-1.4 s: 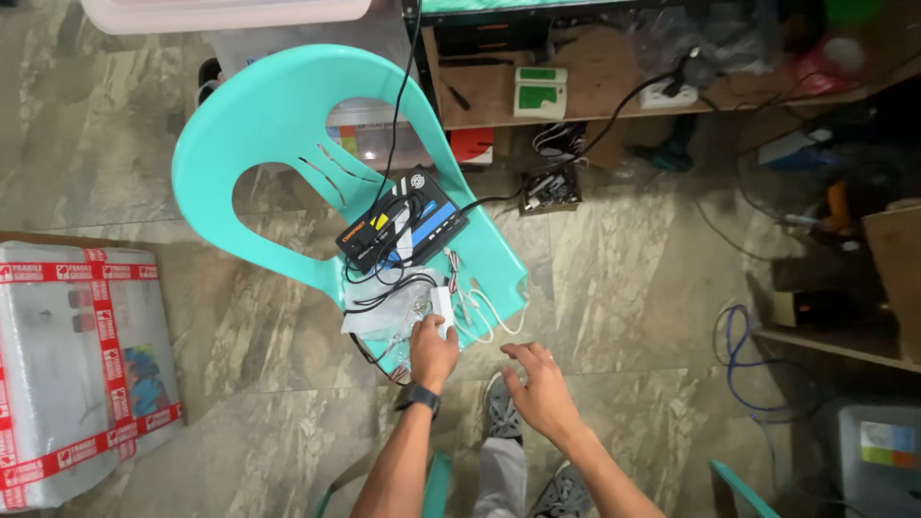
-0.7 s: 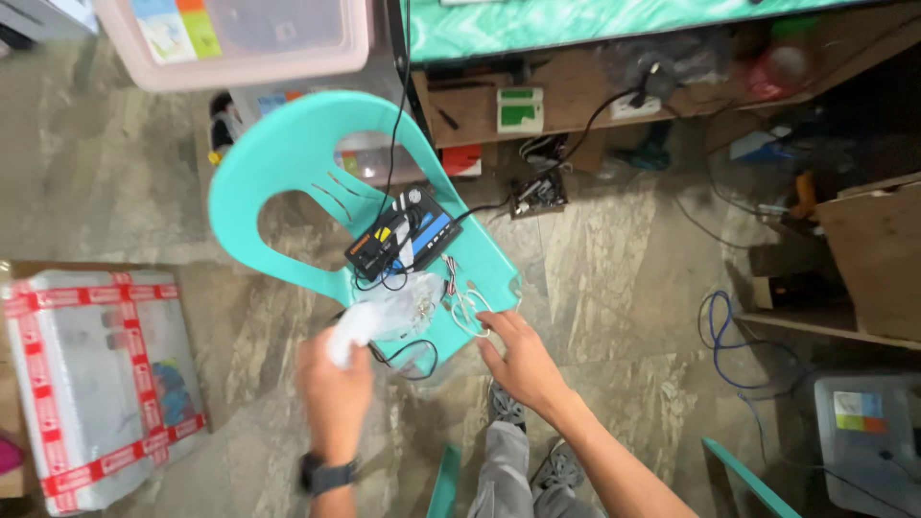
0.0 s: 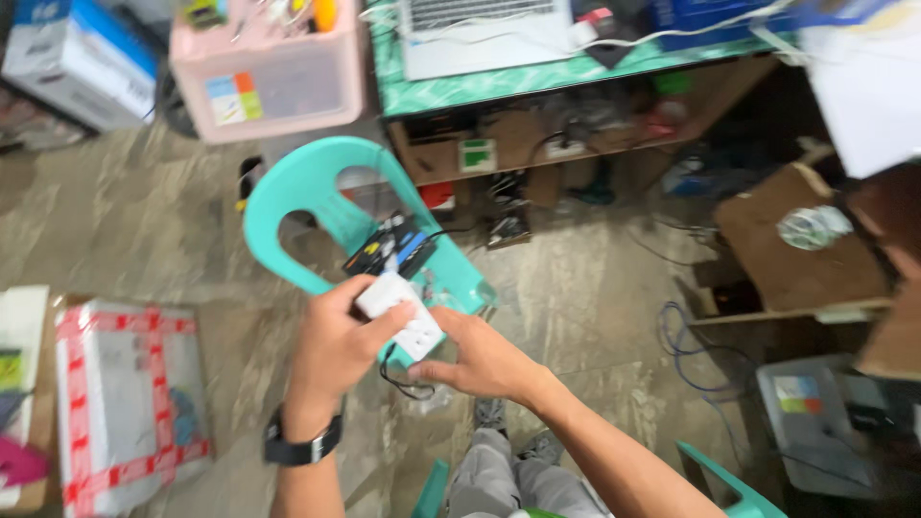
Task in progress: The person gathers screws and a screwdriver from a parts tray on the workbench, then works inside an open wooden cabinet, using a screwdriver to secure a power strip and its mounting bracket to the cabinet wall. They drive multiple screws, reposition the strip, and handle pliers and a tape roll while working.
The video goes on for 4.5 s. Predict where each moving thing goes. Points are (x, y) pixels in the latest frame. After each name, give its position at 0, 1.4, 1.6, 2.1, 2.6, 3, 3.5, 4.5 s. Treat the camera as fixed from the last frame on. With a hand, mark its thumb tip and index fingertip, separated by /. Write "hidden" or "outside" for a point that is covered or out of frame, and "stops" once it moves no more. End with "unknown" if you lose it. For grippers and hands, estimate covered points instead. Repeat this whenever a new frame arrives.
white power strip with black cord: (400, 315) outside outside outside outside outside outside outside
left hand: (405, 309)/(395, 304) (872, 229)/(874, 226) (874, 222)/(866, 223) outside (891, 216)/(913, 205) (895, 205)/(914, 201) (897, 208)/outside outside
right hand: (417, 374)/(415, 328) (912, 268)/outside (917, 259)/outside outside (852, 268)/(903, 239) (860, 258)/(919, 228) (877, 247)/outside outside

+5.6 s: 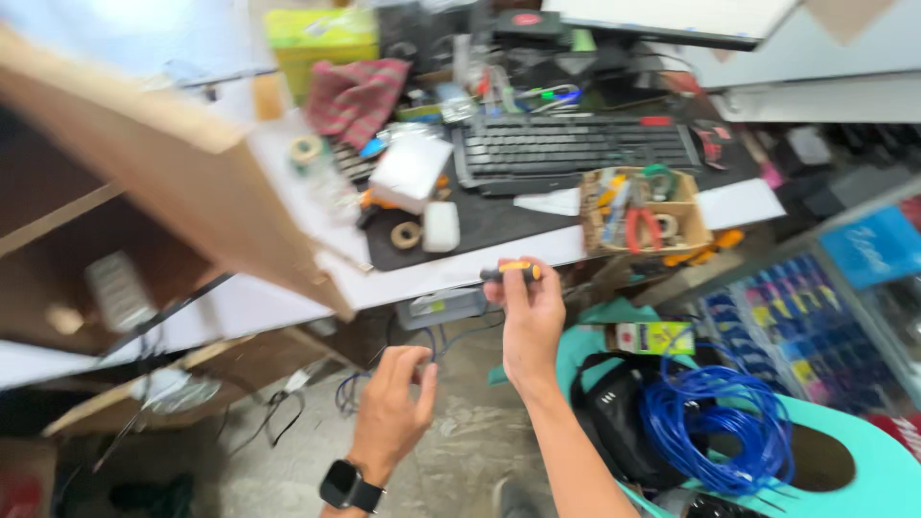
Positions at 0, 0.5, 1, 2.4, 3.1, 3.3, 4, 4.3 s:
black and orange screwdriver: (514, 272) (746, 237) (686, 192) (654, 190) (674, 178) (703, 173) (705, 187) (714, 187)
red-handled pliers: (639, 220) (639, 220) (630, 217) (551, 216) (537, 230) stops
green tape roll: (658, 181) (658, 181) (654, 182) (712, 188) hidden hidden hidden hidden
left hand: (432, 371)/(425, 352) (628, 267)/(619, 258) (636, 241)/(614, 208) (565, 230)/(555, 206) (639, 198)/(641, 191) (658, 188)/(659, 183) (634, 198)/(626, 205) (637, 201)/(632, 204)
right hand: (515, 270)/(518, 260) (743, 225)/(737, 221) (672, 194)/(675, 175) (648, 194)/(648, 188) (656, 187)/(653, 182) (677, 178)/(674, 181) (683, 188)/(674, 185) (689, 188)/(683, 185)

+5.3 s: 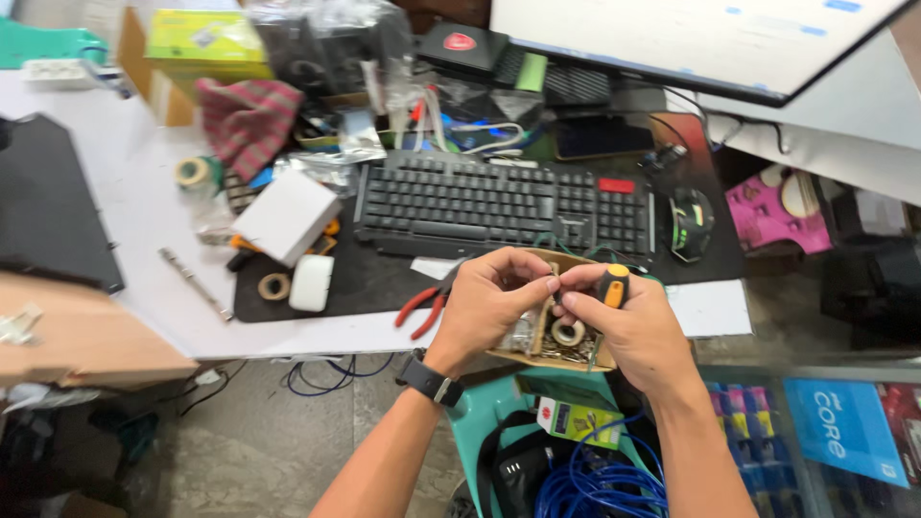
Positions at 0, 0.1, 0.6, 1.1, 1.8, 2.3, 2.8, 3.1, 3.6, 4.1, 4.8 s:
black and orange screwdriver: (612, 294) (591, 298) (327, 371) (29, 408) (14, 277) (17, 260) outside outside outside outside (3, 330)
small metal screws: (555, 286) (529, 295) (268, 369) outside hidden hidden hidden hidden (29, 414) outside (6, 379)
left hand: (551, 283)/(548, 274) (520, 288)/(518, 272) (251, 374)/(259, 360) outside (37, 366)/(8, 325) (44, 354)/(16, 314) (37, 335)/(15, 305) (4, 351)/outside outside/(7, 396) outside (6, 371)/(6, 364)
right hand: (569, 296)/(562, 282) (548, 307)/(535, 284) (285, 379)/(277, 360) outside (14, 290)/(7, 277) (12, 267)/(2, 238) outside outside outside/(0, 301) outside outside/(2, 295)

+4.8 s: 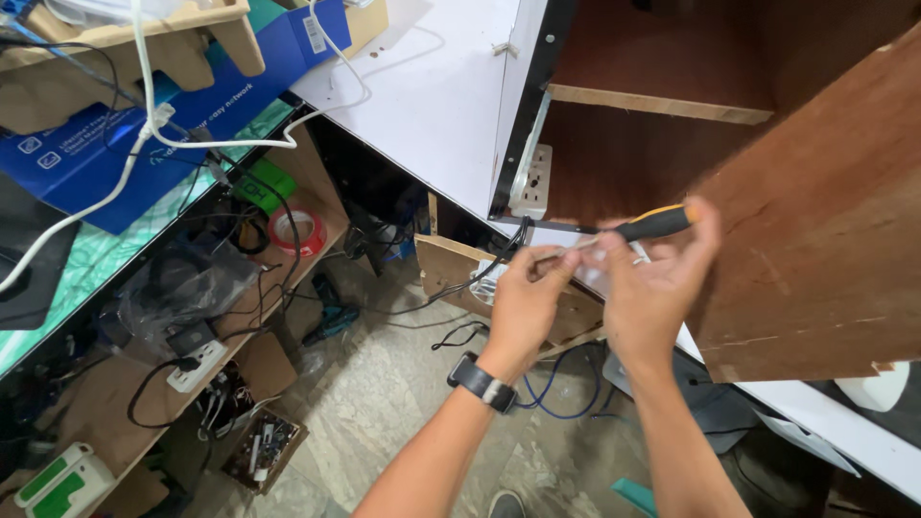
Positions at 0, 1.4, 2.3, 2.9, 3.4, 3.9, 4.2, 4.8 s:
black and orange screwdriver: (645, 227) (617, 148) (586, 119) (577, 111) (578, 122) (583, 113) (573, 127) (572, 133)
left hand: (568, 255)/(551, 245) (543, 227)/(533, 208) (544, 220)/(537, 220) (543, 219)/(538, 217) (541, 219)/(538, 222) (541, 220)/(537, 224) stops
right hand: (607, 239)/(684, 199) (591, 155)/(615, 130) (566, 113)/(587, 79) (560, 111)/(560, 100) (552, 115)/(566, 99) (557, 132)/(600, 88) (554, 137)/(607, 91) (554, 145)/(602, 110)

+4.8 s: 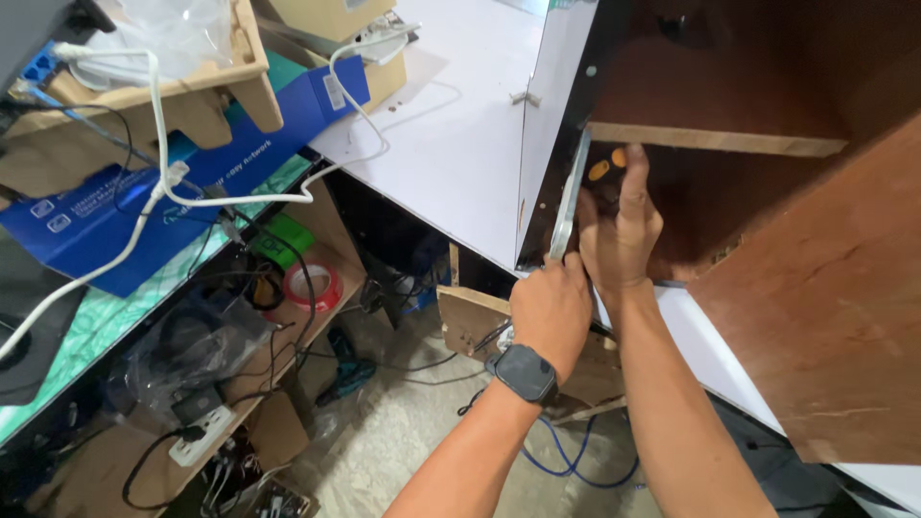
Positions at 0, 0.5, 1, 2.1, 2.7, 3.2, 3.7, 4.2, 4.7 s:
black and orange screwdriver: (606, 174) (606, 173) (614, 168) (631, 171) (612, 170) (620, 173) (610, 162) (611, 173) (652, 208)
left hand: (575, 274)/(569, 279) (574, 279)/(568, 276) (571, 278)/(567, 278) (562, 272)/(562, 269) (568, 269)/(567, 268) (582, 255)/(585, 248) (583, 245)/(583, 243) (582, 258)/(579, 252) (587, 252)/(572, 216)
right hand: (585, 188)/(640, 149) (585, 188)/(624, 152) (605, 171)/(631, 157) (604, 158)/(641, 156) (604, 172)/(627, 156) (605, 170)/(626, 158) (596, 160)/(625, 155) (603, 173)/(624, 157) (637, 223)/(685, 210)

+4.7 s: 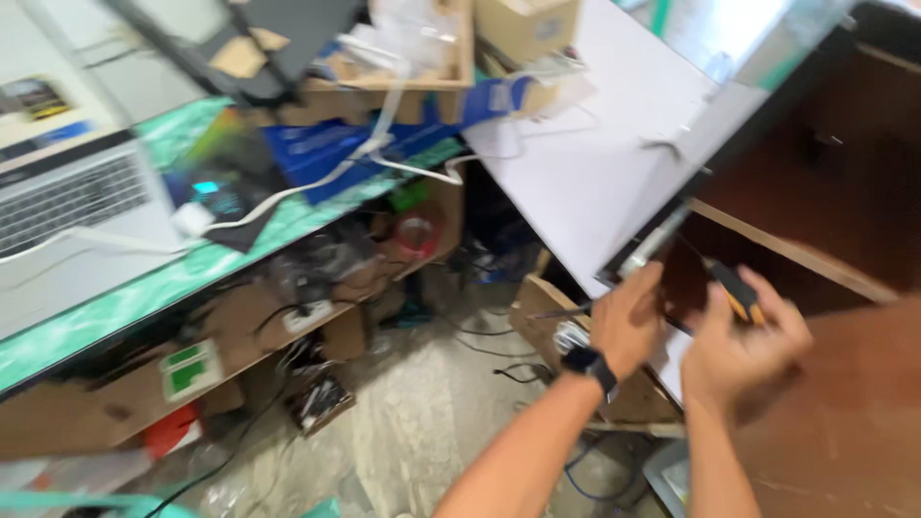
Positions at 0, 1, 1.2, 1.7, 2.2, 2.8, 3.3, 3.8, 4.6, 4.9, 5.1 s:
black and orange screwdriver: (731, 288) outside outside outside hidden hidden hidden hidden hidden hidden hidden
left hand: (661, 301)/(660, 268) outside outside outside unknown
right hand: (713, 295)/(760, 300) outside outside outside unknown

